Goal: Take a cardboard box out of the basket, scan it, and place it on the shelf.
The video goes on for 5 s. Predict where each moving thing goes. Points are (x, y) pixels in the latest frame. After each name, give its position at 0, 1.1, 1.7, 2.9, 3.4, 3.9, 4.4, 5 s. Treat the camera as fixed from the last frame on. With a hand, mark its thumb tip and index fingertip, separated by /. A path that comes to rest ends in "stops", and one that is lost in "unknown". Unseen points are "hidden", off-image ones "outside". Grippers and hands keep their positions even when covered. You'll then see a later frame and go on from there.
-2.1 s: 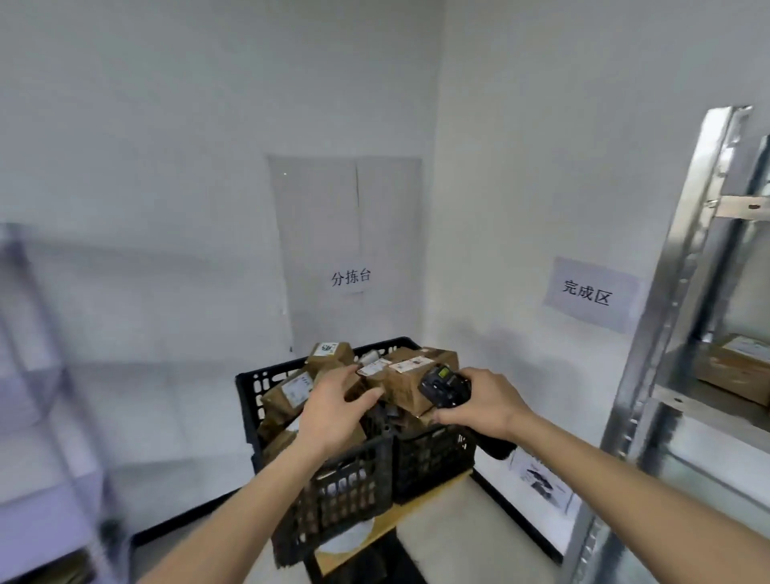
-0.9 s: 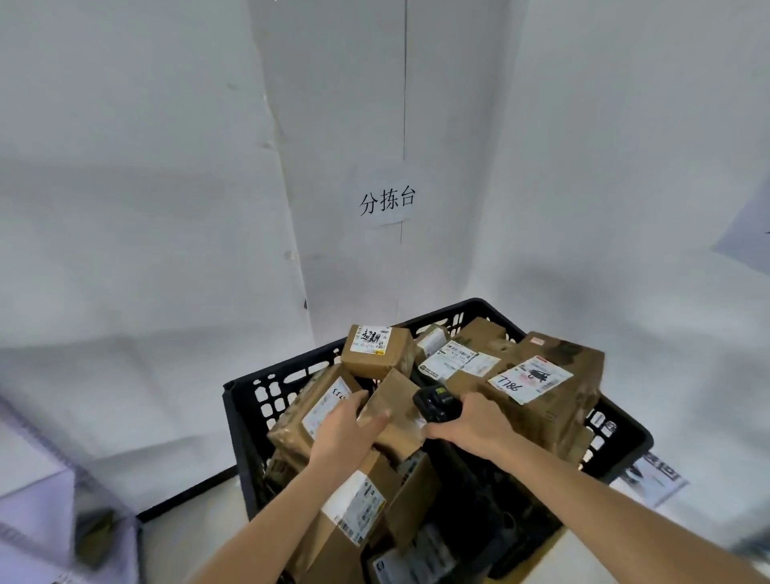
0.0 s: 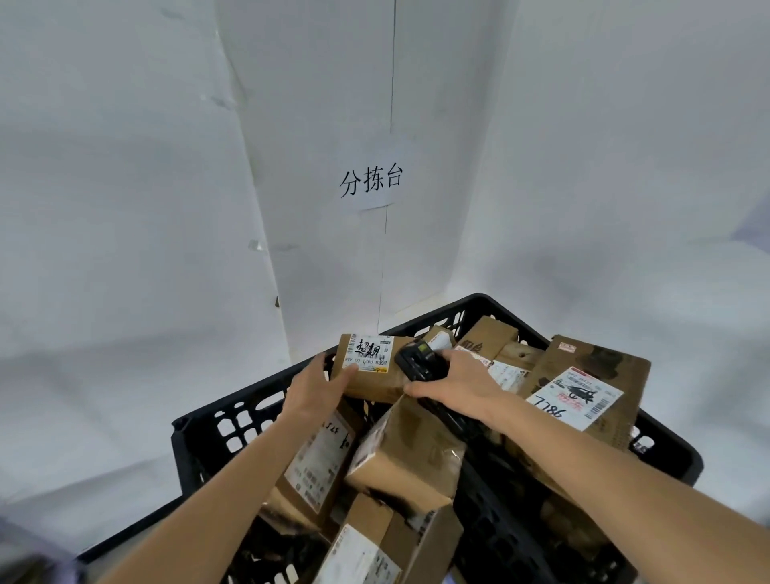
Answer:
black handheld barcode scanner: (433, 373) outside hidden hidden hidden hidden hidden hidden
small cardboard box with bold handwriting on label: (373, 366) outside hidden hidden hidden hidden hidden hidden
left hand: (355, 362)/(330, 350) (629, 339)/(616, 332) unknown
right hand: (406, 391)/(420, 367) outside unknown

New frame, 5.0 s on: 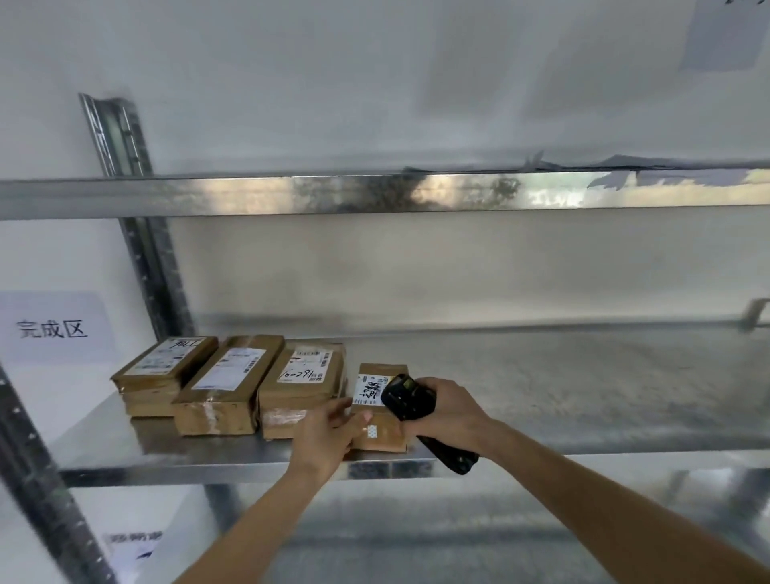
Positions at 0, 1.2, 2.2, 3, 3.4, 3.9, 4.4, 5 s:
black handheld barcode scanner: (427, 421) (433, 414) hidden hidden hidden outside hidden hidden
small cardboard box with bold handwriting on label: (379, 407) (371, 387) (364, 395) stops
left hand: (376, 409)/(357, 401) (360, 393)/(350, 404) unknown

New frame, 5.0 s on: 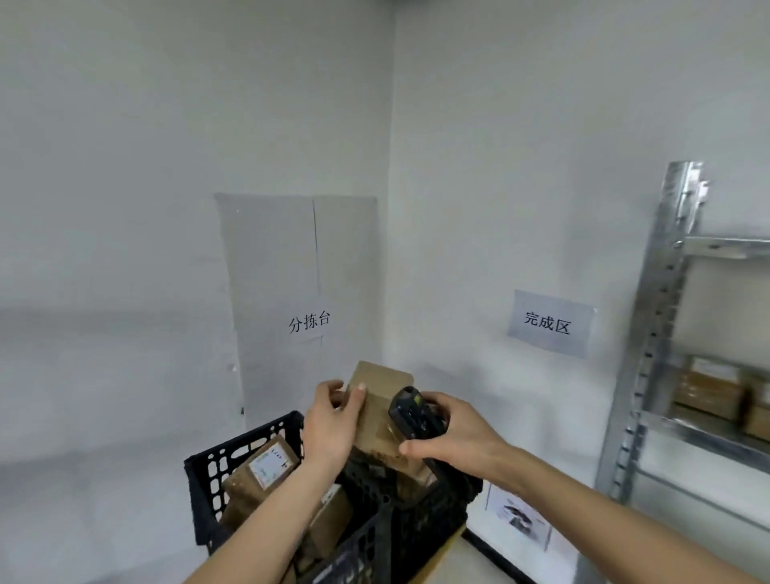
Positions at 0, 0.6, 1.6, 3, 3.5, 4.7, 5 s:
black handheld barcode scanner: (431, 438) outside hidden hidden hidden hidden hidden
tall cardboard box with printed label: (381, 409) (716, 434) hidden hidden hidden outside outside
left hand: (359, 381)/(348, 386) (704, 420)/(665, 398) unknown
right hand: (399, 454)/(407, 401) outside unknown

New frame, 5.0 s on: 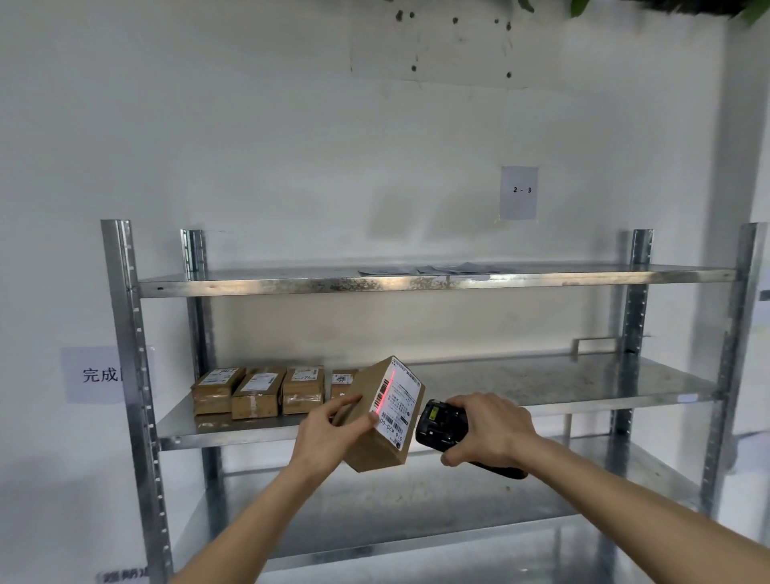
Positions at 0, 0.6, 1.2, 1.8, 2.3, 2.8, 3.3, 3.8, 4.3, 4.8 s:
black handheld barcode scanner: (463, 438) (466, 429) (454, 412) (414, 394) (405, 384) (407, 381) (398, 370) (187, 425) outside outside
tall cardboard box with printed label: (384, 414) (391, 410) (406, 401) (383, 393) (377, 385) stops
left hand: (376, 413)/(363, 392) (388, 407)/(373, 388) (404, 395)/(392, 397) (379, 392)/(371, 387) (371, 384)/(366, 385) (371, 377)/(363, 384) (347, 375)/(340, 374) (98, 442)/(65, 427) outside unknown
right hand: (445, 458)/(446, 419) (444, 450)/(445, 412) (433, 419)/(428, 396) (401, 402)/(396, 387) (392, 390)/(389, 376) (396, 388)/(391, 374) (385, 376)/(380, 358) (164, 448)/(172, 426) outside outside

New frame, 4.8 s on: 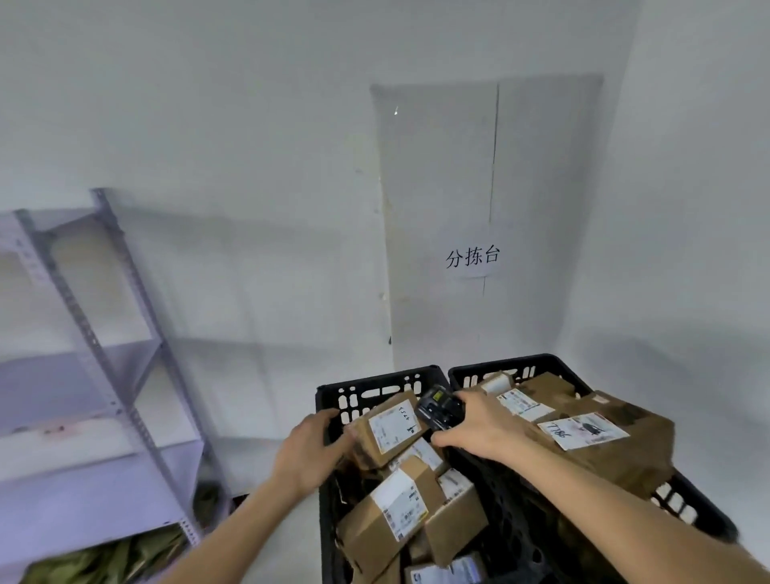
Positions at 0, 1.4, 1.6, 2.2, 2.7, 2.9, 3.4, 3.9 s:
black handheld barcode scanner: (455, 420) (431, 414) (437, 396) (706, 506) hidden hidden hidden hidden
flat cardboard box with handwritten digits on label: (387, 429) (392, 420) (389, 399) (555, 428) hidden hidden hidden hidden
left hand: (357, 427)/(337, 408) (374, 419)/(354, 401) (368, 398)/(349, 378) (498, 408)/(478, 362) unknown
right hand: (429, 444)/(442, 416) (411, 427)/(420, 414) (416, 407)/(425, 391) (625, 484)/(649, 442) unknown

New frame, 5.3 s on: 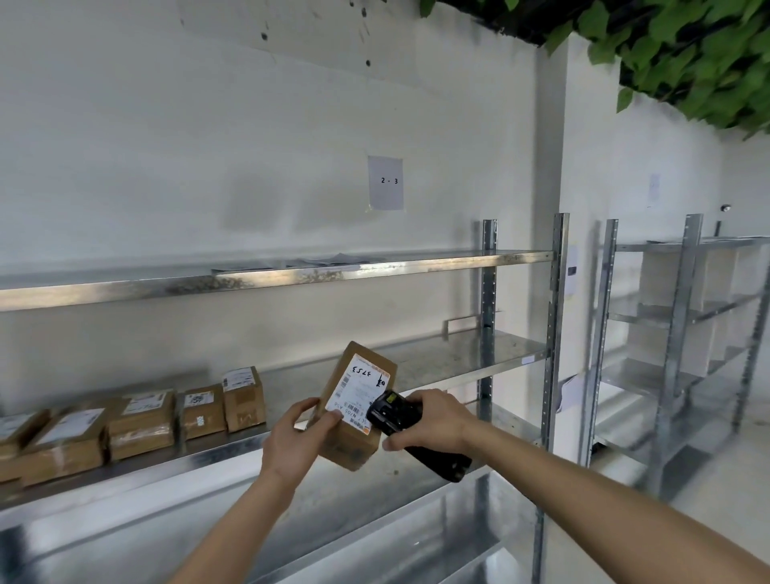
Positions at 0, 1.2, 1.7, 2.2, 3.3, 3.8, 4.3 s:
black handheld barcode scanner: (416, 434) (337, 400) (323, 387) (321, 385) (42, 510) hidden hidden
flat cardboard box with handwritten digits on label: (355, 405) (314, 378) (300, 368) (296, 364) (264, 395) hidden hidden
left hand: (337, 407)/(321, 397) (297, 414)/(284, 411) (284, 399)/(272, 397) (280, 393)/(268, 393) outside unknown
right hand: (383, 448)/(399, 423) (325, 410)/(320, 396) (311, 396)/(307, 384) (309, 395)/(303, 383) outside unknown

